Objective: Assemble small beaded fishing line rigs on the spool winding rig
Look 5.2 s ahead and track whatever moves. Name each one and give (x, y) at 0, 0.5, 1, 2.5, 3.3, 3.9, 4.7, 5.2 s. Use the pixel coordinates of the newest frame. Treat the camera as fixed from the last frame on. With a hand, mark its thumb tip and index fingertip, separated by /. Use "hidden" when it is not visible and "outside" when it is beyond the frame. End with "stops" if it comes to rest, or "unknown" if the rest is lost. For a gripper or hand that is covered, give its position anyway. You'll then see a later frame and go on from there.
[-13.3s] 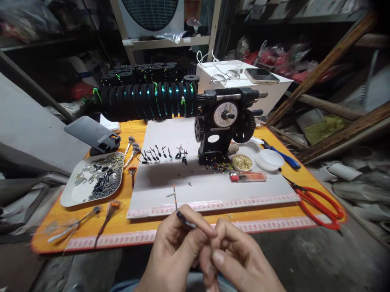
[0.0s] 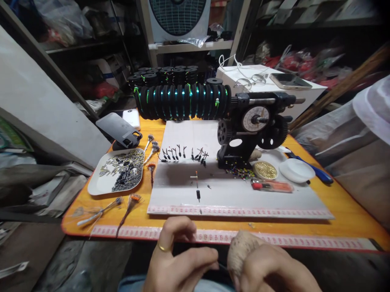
beaded fishing line rig with black sleeve and orange tip: (198, 195) (201, 198) (205, 201) (214, 190) (214, 188) (202, 200) (192, 197) (194, 194)

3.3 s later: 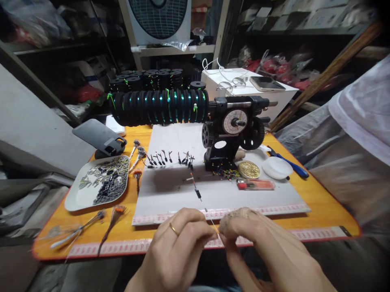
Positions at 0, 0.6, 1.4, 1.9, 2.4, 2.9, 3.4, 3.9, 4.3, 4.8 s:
beaded fishing line rig with black sleeve and orange tip: (198, 194) (185, 208) (176, 205) (179, 201) (182, 202) (178, 200) (179, 201) (177, 202) (183, 205) (176, 206)
left hand: (203, 230)/(216, 239) (189, 240)/(205, 250) (180, 233)/(193, 243) (188, 226)/(200, 230) (191, 226)/(203, 226) (186, 220)/(192, 226) (187, 225)/(191, 231) (186, 226)/(194, 229) (190, 234)/(185, 232) (184, 235)/(190, 238)
right hand: (236, 233)/(223, 243) (215, 236)/(233, 227) (227, 249)/(207, 243) (209, 241)/(203, 254) (211, 236)/(214, 247) (200, 222)/(194, 223) (195, 227)/(190, 233) (197, 223)/(194, 232) (198, 228)/(188, 231) (200, 226)/(193, 234)

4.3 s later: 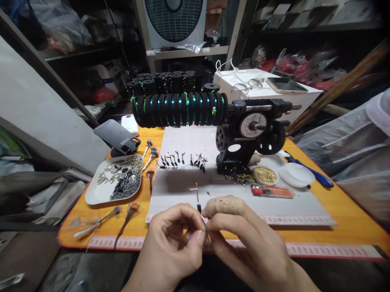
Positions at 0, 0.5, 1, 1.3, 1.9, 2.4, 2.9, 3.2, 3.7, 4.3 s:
beaded fishing line rig with black sleeve and orange tip: (199, 208) (191, 208) (191, 202) (191, 198) (199, 200) (193, 201) (207, 190) (192, 191) (204, 189) (210, 196)
left hand: (206, 237)/(202, 234) (199, 237)/(207, 241) (204, 239)/(214, 236) (198, 236)/(207, 236) (203, 237)/(211, 245) (208, 233)/(210, 240) (195, 239)/(211, 231) (196, 218)/(204, 221) (195, 218)/(202, 223) (196, 217)/(202, 220)
right hand: (215, 232)/(206, 234) (217, 230)/(210, 237) (219, 232)/(214, 240) (218, 237)/(212, 244) (214, 236)/(214, 252) (223, 239)/(212, 238) (223, 230)/(224, 238) (220, 220)/(215, 225) (220, 220)/(216, 221) (231, 221)/(226, 222)

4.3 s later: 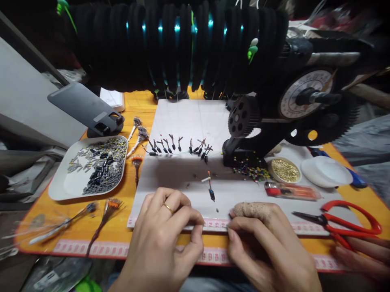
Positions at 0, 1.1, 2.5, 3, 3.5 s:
beaded fishing line rig with black sleeve and orange tip: (212, 195) (221, 192) (221, 225) (221, 210) (205, 233)
left hand: (192, 222)/(200, 227) (190, 221)/(198, 228) (263, 264)/(274, 286) outside (265, 282)/(250, 273)
right hand: (236, 228)/(231, 231) (237, 230)/(235, 233) outside outside (348, 284)/(325, 265)

